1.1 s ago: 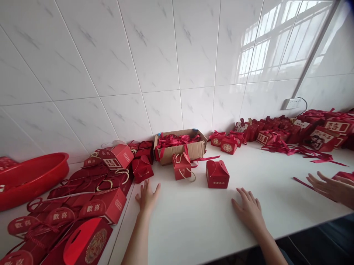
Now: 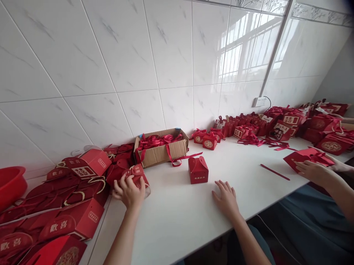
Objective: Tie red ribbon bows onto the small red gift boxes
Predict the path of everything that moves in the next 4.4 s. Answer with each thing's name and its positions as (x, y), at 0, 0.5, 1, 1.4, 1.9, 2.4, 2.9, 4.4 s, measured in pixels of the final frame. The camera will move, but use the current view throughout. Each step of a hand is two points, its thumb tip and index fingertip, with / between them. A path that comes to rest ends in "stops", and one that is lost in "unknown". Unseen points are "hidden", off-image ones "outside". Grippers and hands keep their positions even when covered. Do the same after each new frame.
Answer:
small red gift box with folded flaps: (198, 170) (198, 170) (198, 170) (198, 170) (198, 170) (199, 171) (182, 193) (192, 209)
red satin ribbon: (185, 158) (185, 158) (180, 162) (184, 182) (189, 205) (189, 200) (188, 218) (208, 244)
left hand: (143, 178)/(135, 174) (179, 173)/(176, 164) (179, 179)/(178, 173) (184, 194)/(185, 198) (195, 212)/(194, 217) (184, 196)/(186, 189) (178, 190)/(176, 179) (185, 208)/(191, 194)
right hand: (215, 191)/(215, 183) (216, 191)/(215, 182) (216, 191)/(214, 185) (199, 210)/(194, 209) (209, 194)/(203, 197) (210, 162)/(204, 165) (206, 189)/(202, 188) (214, 204)/(216, 219)

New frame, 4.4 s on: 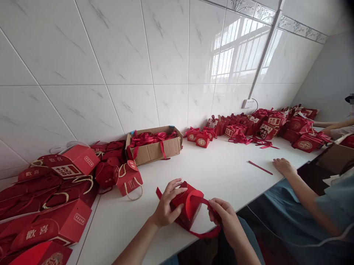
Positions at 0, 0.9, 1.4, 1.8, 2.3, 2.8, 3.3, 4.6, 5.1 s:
small red gift box with folded flaps: (187, 205) (187, 205) (186, 205) (185, 204) (183, 205) (183, 210) stops
red satin ribbon: (206, 235) (205, 232) (192, 230) (199, 198) (203, 221) (201, 219) (196, 204) (193, 203) (189, 194)
left hand: (181, 204)/(187, 190) (185, 188)/(190, 191) (186, 179)/(191, 178) (177, 193)/(176, 190) (169, 188)/(169, 184) (171, 186)/(170, 190) (153, 194)/(151, 197) (165, 218)/(167, 230) (150, 183)/(153, 177)
right hand: (209, 199)/(210, 213) (207, 201)/(206, 211) (195, 184)/(192, 188) (227, 179)/(220, 183) (185, 191)/(184, 200) (180, 190)/(179, 199) (204, 189)/(202, 192) (201, 225)/(195, 228) (216, 187)/(210, 181)

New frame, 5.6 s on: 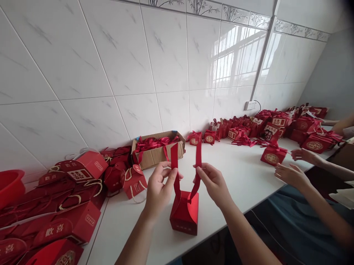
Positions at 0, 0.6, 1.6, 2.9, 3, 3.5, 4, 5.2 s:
small red gift box with folded flaps: (185, 213) (185, 213) (185, 213) (185, 213) (185, 213) (185, 213) (185, 213) (187, 221)
red satin ribbon: (188, 198) (183, 184) (181, 202) (180, 181) (182, 179) (185, 205) (184, 207) (181, 203)
left hand: (177, 169)/(175, 167) (182, 168)/(183, 174) (167, 168)/(165, 170) (173, 177)/(173, 171) (165, 181)/(163, 174) (154, 202)/(153, 200) (176, 201)/(165, 209) (174, 201)/(180, 211)
right hand: (198, 168)/(193, 169) (189, 171)/(183, 174) (191, 167)/(188, 170) (190, 182)/(179, 178) (199, 178)/(191, 176) (221, 197)/(220, 188) (195, 201)/(203, 213) (183, 202)/(181, 204)

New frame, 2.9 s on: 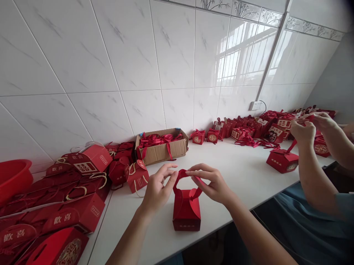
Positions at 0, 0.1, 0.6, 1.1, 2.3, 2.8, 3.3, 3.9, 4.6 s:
small red gift box with folded flaps: (187, 211) (187, 211) (187, 211) (187, 211) (191, 216) (186, 217) (186, 218) stops
red satin ribbon: (185, 177) (188, 175) (188, 201) (187, 202) (185, 198) (187, 195) (185, 195) (185, 198) (188, 199)
left hand: (178, 172)/(178, 167) (171, 176)/(168, 169) (158, 196)/(157, 195) (179, 196)/(168, 204) (179, 196)/(185, 205) (183, 187)/(182, 189) (181, 201)/(180, 203) (178, 201)/(180, 204) (185, 205)/(187, 205)
right hand: (195, 178)/(185, 174) (204, 174)/(196, 172) (224, 195)/(223, 186) (198, 197)/(206, 209) (187, 198)/(185, 199) (186, 197)/(187, 209) (186, 197)/(188, 190) (185, 200)/(184, 206) (192, 201)/(185, 207)

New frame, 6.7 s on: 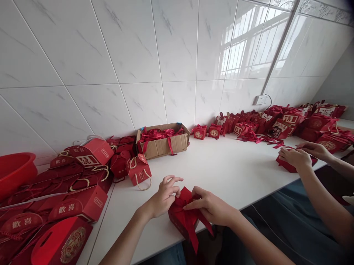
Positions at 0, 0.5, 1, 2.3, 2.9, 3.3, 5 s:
small red gift box with folded flaps: (184, 214) (185, 215) (187, 215) (188, 215) (196, 182) (221, 135) (221, 135)
red satin ribbon: (185, 205) (184, 205) (188, 204) (189, 207) (196, 171) (221, 128) (221, 128)
left hand: (173, 198)/(178, 203) (182, 201)/(176, 203) (188, 197)/(178, 204) (175, 193)/(175, 192) (163, 207)/(161, 203) (164, 209)/(160, 202) unknown
right hand: (200, 205)/(183, 209) (198, 207)/(182, 210) (196, 195)/(193, 194) (210, 206)/(201, 187) (206, 184)/(213, 169) (207, 188)/(212, 178) (198, 233)/(192, 222)

